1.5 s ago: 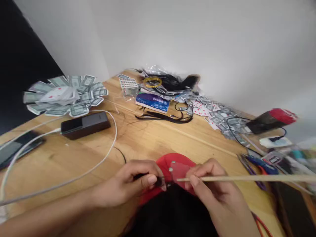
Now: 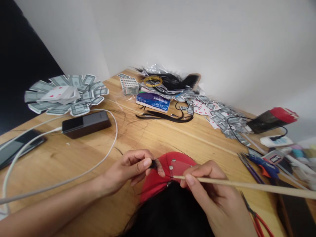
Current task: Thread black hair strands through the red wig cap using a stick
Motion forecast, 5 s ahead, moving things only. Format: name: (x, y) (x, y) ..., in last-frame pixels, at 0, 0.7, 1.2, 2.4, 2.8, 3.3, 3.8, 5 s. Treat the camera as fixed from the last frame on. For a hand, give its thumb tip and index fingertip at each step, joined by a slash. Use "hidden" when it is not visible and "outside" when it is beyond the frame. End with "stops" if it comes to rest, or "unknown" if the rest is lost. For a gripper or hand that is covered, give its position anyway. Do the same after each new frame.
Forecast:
long wooden stick needle: (244, 186) (241, 182) (242, 181) (242, 180) (242, 183) (243, 172) (245, 161) hidden
small bundle of black hair strands: (151, 164) (126, 165) (127, 164) (131, 163) (135, 163) (156, 185) (158, 189) (148, 152)
left hand: (154, 159)/(150, 171) (160, 214)/(155, 213) (152, 209)/(155, 212) (151, 209)/(155, 213) (152, 208)/(156, 208) (148, 183)/(156, 193) (152, 187)/(158, 198) (150, 149)/(147, 161)

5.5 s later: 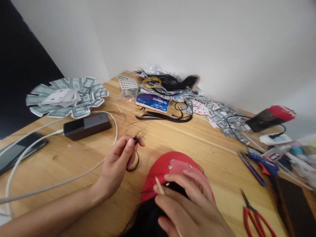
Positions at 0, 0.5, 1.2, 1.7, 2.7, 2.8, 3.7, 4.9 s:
long wooden stick needle: (168, 207) (250, 192) (241, 205) (241, 204) (246, 186) (250, 185) (261, 173) (256, 175)
small bundle of black hair strands: (136, 142) (135, 161) (135, 162) (135, 162) (136, 160) (157, 176) (135, 152) (160, 171)
left hand: (134, 139)/(138, 148) (158, 199)/(159, 201) (159, 201)/(155, 201) (158, 202)/(155, 201) (158, 188)/(167, 192) (157, 174)/(163, 183) (168, 178)/(172, 188) (164, 168)/(169, 183)
right hand: (163, 207)/(152, 202) (215, 175)/(202, 170) (190, 178)/(191, 189) (189, 177)/(190, 188) (192, 168)/(192, 184) (193, 169)/(192, 185) (192, 163)/(191, 181) (194, 166)/(192, 183)

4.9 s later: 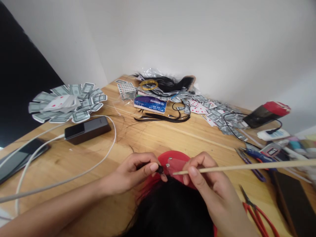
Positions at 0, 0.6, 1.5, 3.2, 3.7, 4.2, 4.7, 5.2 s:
long wooden stick needle: (244, 167) (243, 164) (243, 164) (257, 186) (145, 217) (247, 203) (167, 202) (238, 195)
small bundle of black hair strands: (157, 169) (154, 158) (155, 158) (155, 163) (154, 157) (130, 160) (142, 163) (128, 159)
left hand: (161, 165)/(166, 180) (155, 154)/(153, 168) (156, 155)/(153, 167) (156, 158)/(149, 174) (155, 152)/(155, 163) (155, 217)/(153, 204) (136, 166)/(149, 164) (155, 209)/(155, 198)
right hand: (188, 162)/(187, 179) (188, 160)/(188, 173) (185, 162)/(185, 180) (218, 170)/(206, 166) (151, 229)/(134, 227) (213, 179)/(195, 171) (160, 195)/(153, 204) (203, 178)/(192, 172)

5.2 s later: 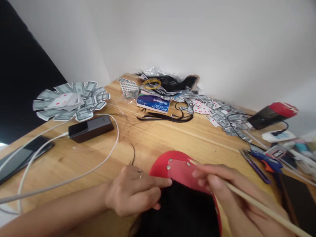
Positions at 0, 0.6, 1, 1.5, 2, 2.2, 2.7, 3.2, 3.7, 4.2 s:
long wooden stick needle: (249, 199) (241, 209) (241, 210) (241, 208) (242, 194) (246, 187) (261, 181) (262, 173) (250, 168) (249, 171)
small bundle of black hair strands: (133, 159) (132, 159) (132, 159) (133, 160) (137, 160) (162, 176) (152, 177) (133, 153) (136, 153) (155, 177)
left hand: (162, 210)/(161, 199) (164, 213)/(161, 202) (164, 213)/(161, 203) (165, 209)/(163, 202) (163, 206)/(164, 199) (160, 175)/(169, 180) (171, 176)/(175, 183) (166, 179)/(165, 187) (160, 195)/(154, 210) (163, 175)/(163, 190)
right hand: (211, 180)/(199, 173) (191, 178)/(194, 194) (191, 179)/(194, 193) (191, 177)/(195, 193) (191, 174)/(192, 187) (192, 171)/(193, 189) (193, 166)/(195, 187) (193, 163)/(192, 180) (195, 161)/(194, 178) (195, 164)/(196, 182)

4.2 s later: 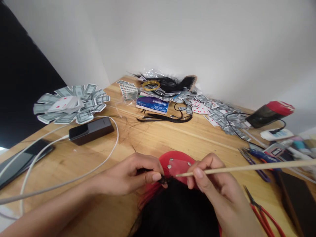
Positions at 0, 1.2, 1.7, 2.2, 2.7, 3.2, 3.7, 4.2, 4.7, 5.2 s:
long wooden stick needle: (245, 168) (248, 179) (247, 176) (246, 162) (247, 163) (251, 179) (204, 192) (167, 203) (173, 201) hidden
small bundle of black hair strands: (156, 177) (155, 157) (155, 157) (156, 164) (156, 165) (138, 147) (137, 145) (138, 145) (141, 144) (149, 151)
left hand: (164, 175)/(163, 190) (156, 154)/(150, 166) (155, 154)/(150, 165) (159, 162)/(162, 173) (161, 163)/(163, 176) (148, 133)/(146, 144) (142, 129)/(140, 139) (146, 132)/(144, 142) (149, 134)/(146, 143) (147, 151)/(155, 152)
right hand: (194, 163)/(196, 181) (188, 167)/(185, 185) (188, 167)/(184, 185) (192, 163)/(196, 181) (195, 162)/(198, 183) (204, 165)/(204, 182) unknown

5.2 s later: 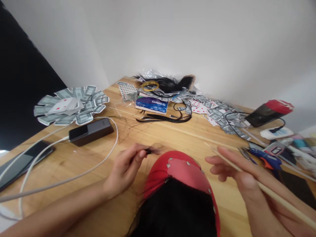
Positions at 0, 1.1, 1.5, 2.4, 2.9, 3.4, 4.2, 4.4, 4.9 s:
long wooden stick needle: hidden (241, 200) (242, 200) (243, 182) (258, 176) (255, 166) (244, 162) (244, 162) (242, 172)
small bundle of black hair strands: (148, 151) (158, 177) (157, 176) (156, 171) (153, 174) (134, 151) (144, 174) (155, 173) (156, 170)
left hand: (145, 151)/(154, 152) (153, 176)/(171, 175) (153, 177)/(169, 176) (155, 170)/(164, 177) (170, 172)/(166, 184) (166, 177)/(173, 183) (158, 176)/(155, 192) (158, 172)/(162, 186) (157, 166)/(152, 183)

